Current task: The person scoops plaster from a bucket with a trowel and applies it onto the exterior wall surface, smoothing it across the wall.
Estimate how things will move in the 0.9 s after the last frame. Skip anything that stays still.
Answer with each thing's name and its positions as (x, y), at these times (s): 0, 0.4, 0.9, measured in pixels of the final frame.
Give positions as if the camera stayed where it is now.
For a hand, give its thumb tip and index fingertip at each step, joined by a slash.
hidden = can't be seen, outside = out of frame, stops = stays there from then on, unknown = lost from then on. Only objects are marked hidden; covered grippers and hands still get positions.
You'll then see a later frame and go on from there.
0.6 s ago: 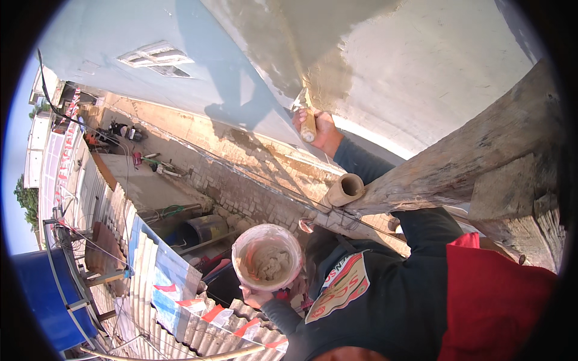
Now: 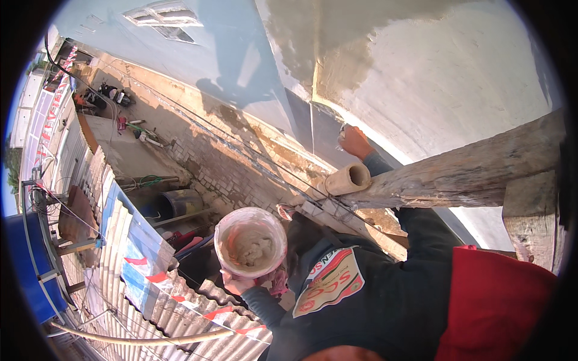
wooden-handled trowel: (342, 135) (337, 118) (337, 126)
right hand: (338, 138)/(342, 138) (337, 126)/(340, 121) (335, 131)/(339, 128)

